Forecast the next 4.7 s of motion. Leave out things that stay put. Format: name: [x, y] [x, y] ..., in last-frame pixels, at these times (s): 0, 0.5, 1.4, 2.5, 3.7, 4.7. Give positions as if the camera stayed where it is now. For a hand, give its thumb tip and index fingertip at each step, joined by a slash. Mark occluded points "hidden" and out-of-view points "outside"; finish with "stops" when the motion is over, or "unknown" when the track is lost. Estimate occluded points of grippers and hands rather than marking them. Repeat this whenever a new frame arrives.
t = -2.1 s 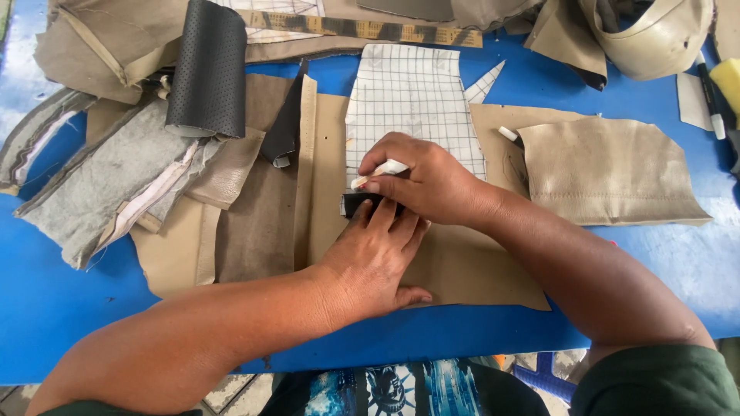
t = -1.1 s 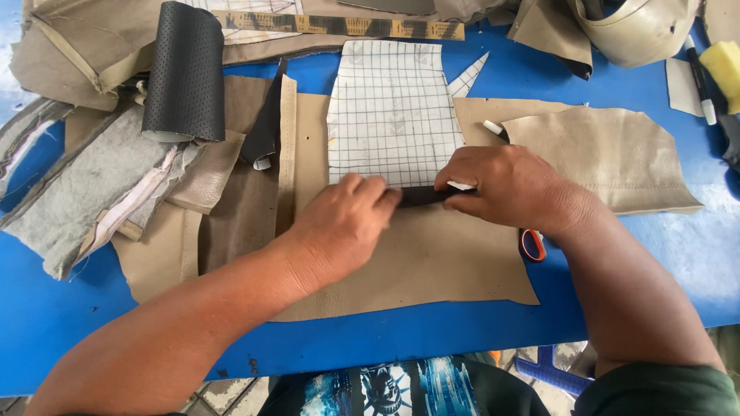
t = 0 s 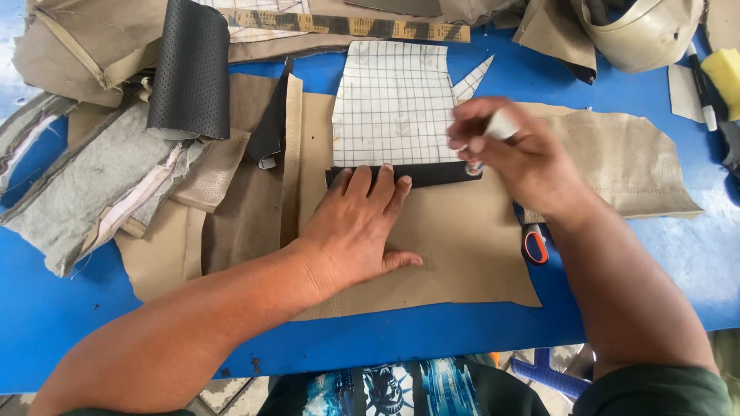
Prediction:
black leather piece with white grid backing: [399, 118] [393, 116] [397, 116] [398, 105] [396, 162] [408, 146]
small white glue tube: [493, 135] [411, 142] [493, 129] [436, 161] [436, 172] [442, 191]
left hand: [415, 264]/[403, 179] [417, 269]/[398, 182] [409, 252]/[396, 182] [375, 153]/[371, 155] [404, 291]/[398, 218] [381, 175]/[374, 178]
right hand: [470, 143]/[457, 108] [387, 163]/[384, 150] [476, 146]/[468, 132] [438, 160]/[449, 154] [423, 189]/[416, 180] [443, 182]/[438, 182]

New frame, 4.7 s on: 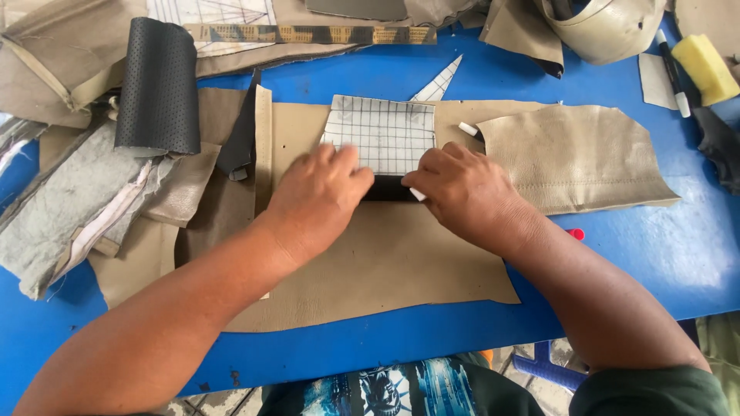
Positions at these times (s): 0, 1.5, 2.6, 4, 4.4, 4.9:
black leather piece with white grid backing: [383, 150] [373, 158] [378, 168] [345, 172] [377, 166] [381, 157]
small white glue tube: [419, 193] [347, 186] [440, 186] [347, 149] [458, 146] [425, 166]
left hand: [359, 180]/[351, 184] [394, 306]/[378, 221] [357, 194]/[358, 198] [396, 251]/[383, 194] [394, 246]/[385, 191] [373, 197]/[379, 164]
right hand: [419, 184]/[415, 185] [335, 201]/[331, 185] [424, 189]/[424, 180] [332, 162]/[327, 154] [443, 159]/[438, 152] [410, 177]/[409, 160]

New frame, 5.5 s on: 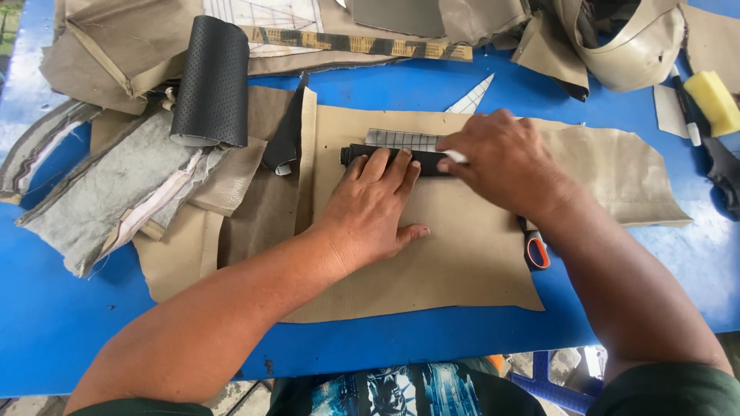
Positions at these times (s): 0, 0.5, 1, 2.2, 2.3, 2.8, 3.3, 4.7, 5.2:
black leather piece with white grid backing: [410, 155] [389, 153] [417, 158] [413, 185] [421, 183] [422, 179] [420, 180] [441, 200] [429, 161]
small white glue tube: [454, 156] [392, 123] [485, 121] [448, 173] [444, 170] [476, 170] [472, 173] [486, 152] [555, 94]
left hand: [422, 232]/[412, 168] [423, 232]/[411, 167] [421, 233]/[410, 169] [387, 168]/[380, 168] [407, 185]/[404, 191] [380, 182]/[378, 178] [377, 184]/[378, 178] [416, 234]/[437, 202] [394, 236]/[397, 248]
right hand: [444, 165]/[441, 152] [370, 137]/[373, 122] [468, 132]/[466, 129] [436, 183]/[430, 171] [439, 180]/[439, 169] [459, 195]/[456, 173] [461, 198]/[458, 170] [457, 163]/[452, 153] [520, 80]/[529, 84]

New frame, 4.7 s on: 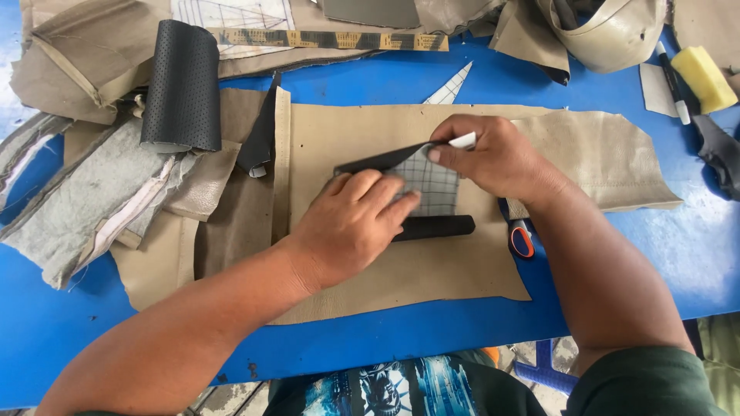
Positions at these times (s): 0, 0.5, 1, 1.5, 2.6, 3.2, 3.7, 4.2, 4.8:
black leather piece with white grid backing: [419, 194] [404, 154] [394, 152] [390, 162] [393, 152] [392, 156] stops
small white glue tube: [461, 142] [528, 79] [488, 111] [458, 135] [436, 235] [426, 215] [417, 196] [372, 245] [432, 224]
left hand: [396, 230]/[412, 196] [373, 232]/[376, 244] [370, 239]/[383, 231] [393, 256]/[410, 251] [342, 258]/[343, 239] [341, 259]/[358, 233] [341, 260]/[360, 234] [336, 260]/[364, 227] [332, 250]/[371, 222]
right hand: [433, 155]/[428, 146] [492, 67]/[501, 70] [424, 199]/[442, 185] [433, 152]/[454, 129] [443, 256]/[430, 239] [394, 221]/[404, 220] [402, 210]/[415, 199] [360, 260]/[347, 249] [427, 239]/[414, 239]

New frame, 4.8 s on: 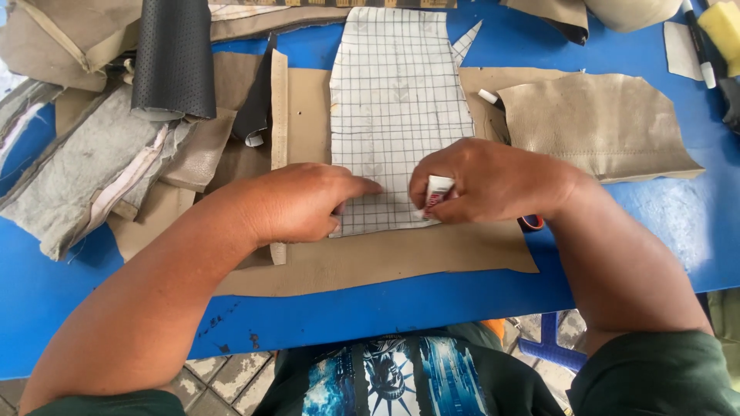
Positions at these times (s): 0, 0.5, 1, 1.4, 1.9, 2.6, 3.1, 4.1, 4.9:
black leather piece with white grid backing: [399, 125] [404, 123] [402, 110] stops
small white glue tube: [437, 193] [459, 167] [450, 170] [446, 164] [469, 128] [345, 162] [396, 147] [489, 126] [458, 171]
left hand: [333, 222]/[374, 193] [372, 259]/[368, 205] [361, 197]/[368, 179] [369, 203]/[371, 204] [412, 275]/[405, 195] [415, 281]/[402, 195] [416, 279]/[403, 191] [408, 266]/[401, 191] [373, 199]/[374, 195]
right hand: [431, 209]/[418, 209] [462, 191]/[452, 195] [449, 196]/[443, 187] [451, 197]/[442, 163] [451, 153]/[468, 144] [376, 160]/[373, 132] [370, 174]/[376, 141] [483, 149]/[464, 136] [458, 205]/[453, 172]

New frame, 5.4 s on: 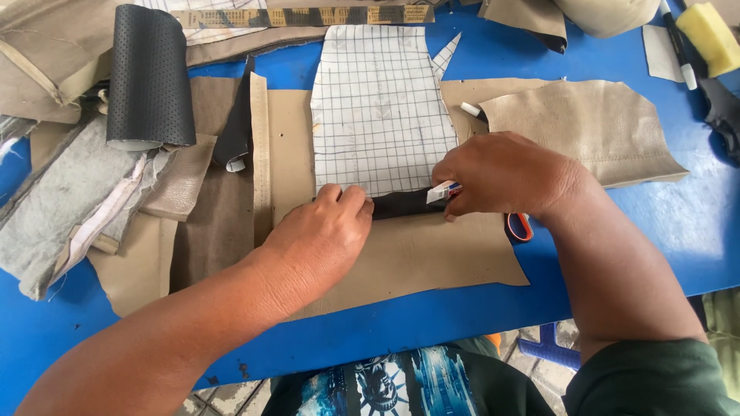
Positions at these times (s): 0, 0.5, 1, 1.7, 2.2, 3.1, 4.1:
black leather piece with white grid backing: [382, 125] [379, 112] [380, 110] [377, 103] [378, 111] [384, 138] [383, 142]
small white glue tube: [443, 191] [453, 160] [451, 146] [338, 134] [460, 129] [447, 180] [442, 175]
left hand: [354, 218]/[355, 216] [343, 179]/[348, 180] [394, 237]/[390, 182] [409, 268]/[387, 188] [402, 245]/[388, 176] [363, 196]/[368, 183] [417, 282]/[404, 212]
right hand: [447, 217]/[436, 189] [460, 173]/[438, 162] [455, 159]/[434, 136] [326, 164]/[324, 137] [455, 156]/[446, 137] [440, 195]/[431, 183] [430, 196]/[421, 167]

